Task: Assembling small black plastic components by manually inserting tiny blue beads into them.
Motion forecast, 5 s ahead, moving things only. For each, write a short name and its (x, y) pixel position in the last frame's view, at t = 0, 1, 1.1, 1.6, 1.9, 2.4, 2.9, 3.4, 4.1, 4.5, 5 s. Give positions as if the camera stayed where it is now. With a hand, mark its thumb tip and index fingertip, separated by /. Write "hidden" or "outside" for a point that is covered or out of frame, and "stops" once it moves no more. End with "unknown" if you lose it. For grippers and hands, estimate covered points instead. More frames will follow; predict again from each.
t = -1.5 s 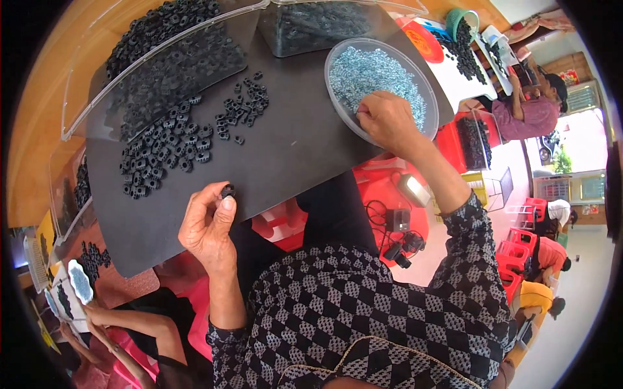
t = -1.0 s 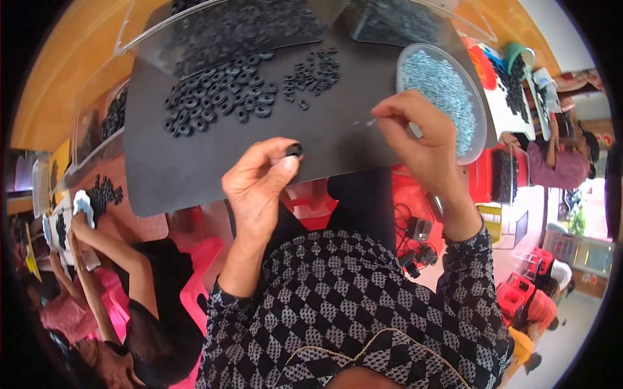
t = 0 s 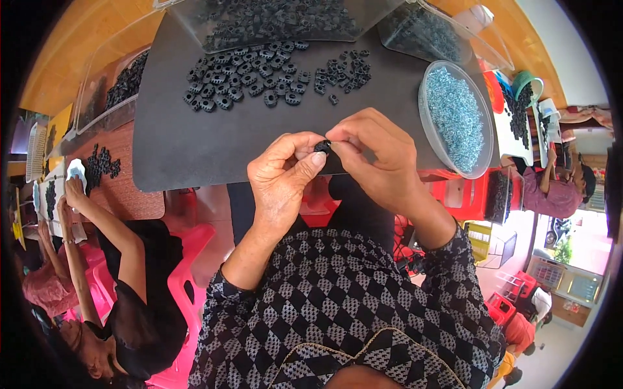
small black plastic plunger: (334, 99) (334, 99) (334, 99) (336, 110) (333, 142) (332, 147) (325, 156) (325, 155) (323, 139) (325, 142) (323, 150)
tiny blue spring-like bead: (328, 142) (315, 142) (316, 142) (321, 144) hidden hidden hidden hidden hidden hidden hidden
left hand: (322, 155)/(318, 138) (316, 151)/(313, 135) (315, 151)/(314, 135) (317, 152)/(315, 138) (321, 156)/(320, 140) (326, 159)/(325, 144) (323, 162)/(319, 150) (319, 159)/(317, 149) (316, 146)/(318, 140) (317, 150)/(322, 145) (311, 156)/(323, 155)
right hand: (341, 143)/(340, 135) (349, 114)/(350, 103) (350, 108)/(351, 98) (344, 114)/(346, 106) (341, 148)/(340, 138) (342, 149)/(339, 138) (339, 154)/(333, 147) (341, 158)/(331, 140) (323, 165)/(325, 122) (325, 159)/(324, 127) (326, 164)/(326, 139)

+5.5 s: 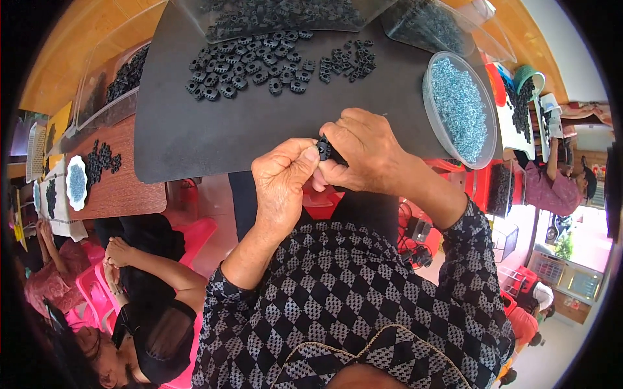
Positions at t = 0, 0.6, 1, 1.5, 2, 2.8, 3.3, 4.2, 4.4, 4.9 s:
black oval plastic housing: (324, 148) (329, 154) (331, 146) (384, 86) hidden hidden hidden hidden hidden hidden
black oval plastic housing: (298, 88) (298, 88) (298, 88) (298, 88) (298, 88) (302, 88) (316, 119) (305, 127) (300, 128) (312, 126)
left hand: (315, 147)/(324, 149) (319, 148)/(329, 152) (319, 142)/(329, 148) (296, 152)/(303, 138) unknown
right hand: (330, 154)/(328, 135) (328, 164)/(332, 146) (330, 155)/(332, 128) (373, 100)/(389, 72) outside (307, 99)/(310, 88) (326, 123)/(323, 120) (328, 89)/(334, 83) (328, 88)/(336, 86) (338, 133)/(338, 132)

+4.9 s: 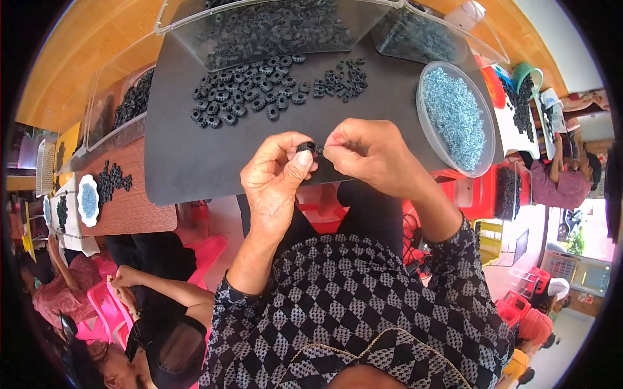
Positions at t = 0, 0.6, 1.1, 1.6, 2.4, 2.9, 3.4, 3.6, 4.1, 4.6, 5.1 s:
black oval plastic housing: (306, 148) (305, 148) (301, 144) (310, 145) (318, 150) (331, 152) (324, 154) (315, 149) (295, 137) (290, 141) (273, 144)
tiny blue spring-like bead: hidden hidden hidden hidden hidden (340, 146) (330, 148) (322, 145) (303, 137) (298, 145) (289, 147)
left hand: (308, 153)/(306, 139) (308, 151)/(307, 140) (294, 145)/(291, 140) (299, 147)/(296, 140) (312, 155)/(310, 144) (328, 154)/(329, 144) (325, 155)/(326, 144) (319, 151)/(319, 141) (300, 143)/(297, 131) (296, 151)/(292, 138) (287, 154)/(284, 138)
right hand: (332, 153)/(332, 151) (321, 161)/(325, 158) (421, 110)/(425, 106) (425, 120)/(426, 117) (436, 122)/(439, 121) (357, 143)/(355, 136) (343, 146)/(339, 140) (332, 155)/(328, 147) (313, 167)/(315, 148) (340, 94)/(344, 83) (307, 141)/(302, 127)

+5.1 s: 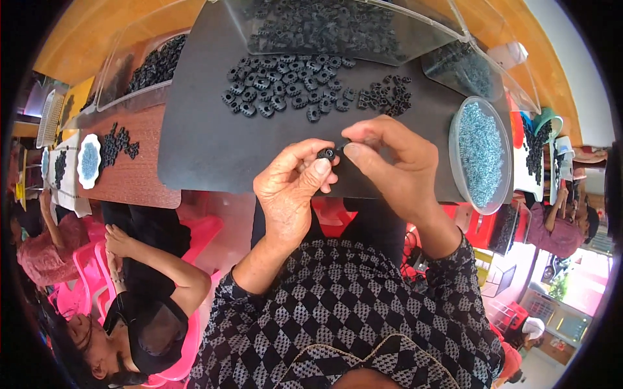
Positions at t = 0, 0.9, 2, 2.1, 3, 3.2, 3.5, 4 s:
black oval plastic housing: (326, 154) (321, 181) (342, 198) (343, 197) (347, 186) (348, 187) (347, 185) (347, 192)
small black plastic plunger: (345, 143) (330, 177) (350, 195) (350, 195) (352, 183) (354, 182) (355, 180) (355, 189)
left hand: (326, 160)/(325, 142) (323, 187)/(324, 171) (346, 203)/(345, 194) (347, 204)/(346, 195) (347, 192)/(345, 180) (349, 194)/(347, 184) (351, 194)/(352, 177) (353, 199)/(353, 184)
right hand: (350, 151)/(348, 137) (342, 180)/(338, 167) (357, 196)/(353, 183) (359, 197)/(354, 184) (359, 191)/(361, 181) (358, 193)/(362, 183) (361, 184)/(362, 181) (361, 187)/(364, 181)

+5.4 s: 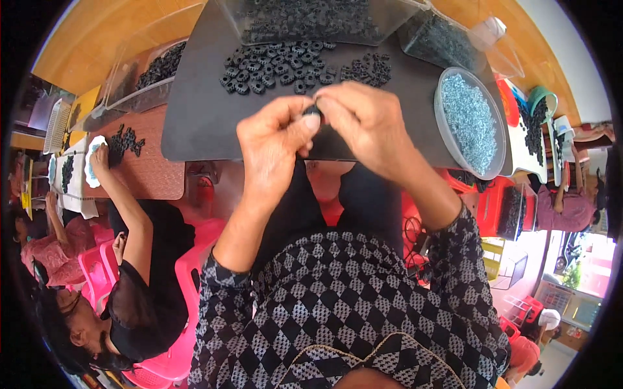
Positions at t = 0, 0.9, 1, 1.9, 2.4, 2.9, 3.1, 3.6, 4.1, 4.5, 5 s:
black oval plastic housing: (311, 112) (324, 152) (324, 152) (328, 160) (329, 156) (330, 158) (330, 160) (330, 166) (330, 171) (329, 166) (330, 161)
small black plastic plunger: hidden (332, 144) (332, 144) (337, 153) (340, 154) (338, 153) (338, 156) (337, 162) (336, 167) (337, 163) hidden
left hand: (317, 114)/(317, 106) (326, 154)/(329, 145) (326, 155)/(329, 145) (329, 161)/(331, 153) (329, 157)/(335, 150) (330, 163)/(334, 151) (331, 165)/(332, 153) (331, 170)/(332, 157) (329, 174)/(331, 161) (330, 170)/(330, 159) (335, 167)/(333, 154)
right hand: (328, 106)/(330, 104) (337, 144)/(335, 137) (338, 145)/(335, 138) (345, 157)/(344, 149) (352, 149)/(349, 151) (347, 157)/(348, 153) (346, 158)/(344, 150) (347, 164)/(347, 158) (341, 179)/(350, 174) (338, 180)/(349, 171) (335, 172)/(347, 165)

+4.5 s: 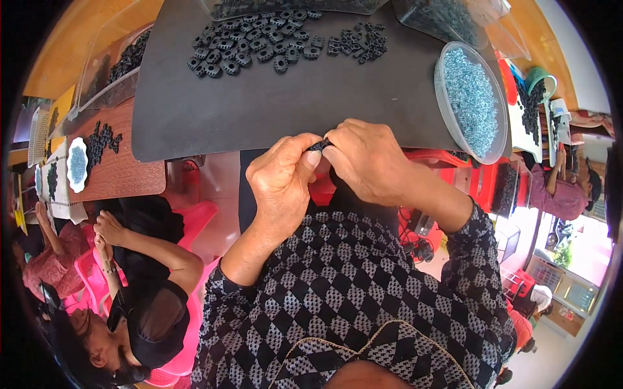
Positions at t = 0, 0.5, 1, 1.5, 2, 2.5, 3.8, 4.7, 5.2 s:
black oval plastic housing: (316, 147) (317, 141) (323, 141) (334, 141) outside hidden hidden hidden hidden
black oval plastic housing: (280, 64) (280, 64) (280, 64) (280, 64) (280, 64) (273, 71) (317, 114) (308, 118) (305, 117)
left hand: (317, 151)/(317, 139) (323, 148)/(319, 135) (314, 140)/(325, 134) (325, 140)/(330, 132) (276, 86)/(271, 67) (276, 78)/(260, 72) (321, 129)/(313, 107) (310, 126)/(304, 113) (299, 128)/(297, 113)
right hand: (326, 162)/(338, 151) (323, 153)/(336, 145) (324, 156)/(332, 139) (337, 150)/(341, 126) (483, 0)/outside (412, 37)/(416, 26) (325, 124)/(329, 117) (367, 76)/(375, 70) (410, 87)/(412, 76)

